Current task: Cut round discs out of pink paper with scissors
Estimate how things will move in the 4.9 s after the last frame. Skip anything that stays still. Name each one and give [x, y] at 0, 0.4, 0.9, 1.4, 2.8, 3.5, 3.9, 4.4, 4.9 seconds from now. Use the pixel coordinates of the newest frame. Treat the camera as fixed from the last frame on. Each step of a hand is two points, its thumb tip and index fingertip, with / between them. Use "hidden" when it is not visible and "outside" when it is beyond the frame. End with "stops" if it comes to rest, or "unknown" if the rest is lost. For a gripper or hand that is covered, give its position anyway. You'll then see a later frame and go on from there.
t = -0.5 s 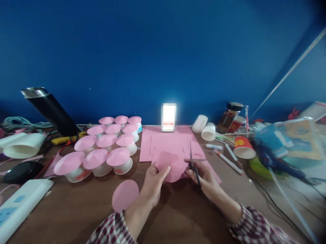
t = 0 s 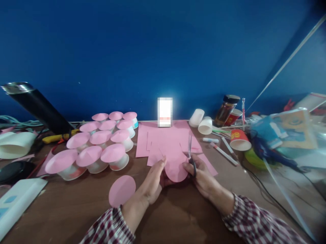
black-handled scissors: [191, 158] [195, 155] [193, 157] [195, 155] [189, 161] [187, 163] [186, 163] [186, 164] [188, 161]
pink paper piece with round template: [176, 167] [179, 161] [177, 162] [180, 160] [175, 163] stops
left hand: [167, 158]/[176, 157] [177, 167]/[181, 163] [178, 167]/[182, 167] [160, 154]/[178, 159] [176, 166]/[177, 162] stops
right hand: [183, 163]/[183, 153] [187, 159]/[188, 150] [184, 162]/[186, 151] [187, 157]/[188, 150] [180, 165]/[183, 155] [177, 168]/[181, 157] [178, 168]/[179, 157] [177, 169]/[177, 159] [180, 166]/[181, 158]

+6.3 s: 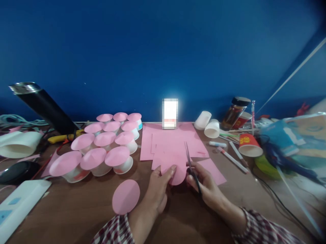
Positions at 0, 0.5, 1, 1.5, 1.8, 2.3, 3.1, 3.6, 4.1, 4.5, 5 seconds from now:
black-handled scissors: [191, 169] [187, 174] stops
pink paper piece with round template: [174, 167] [169, 162] stops
left hand: [176, 165]/[176, 162] [171, 163]/[171, 165] [168, 162]/[168, 163] stops
right hand: [187, 175]/[185, 166] [185, 183]/[181, 177] [182, 183]/[178, 175] [182, 183]/[177, 178] [182, 183]/[177, 177] [182, 183]/[179, 181] [181, 183]/[178, 180] [181, 183]/[180, 183] [182, 183]/[178, 178] stops

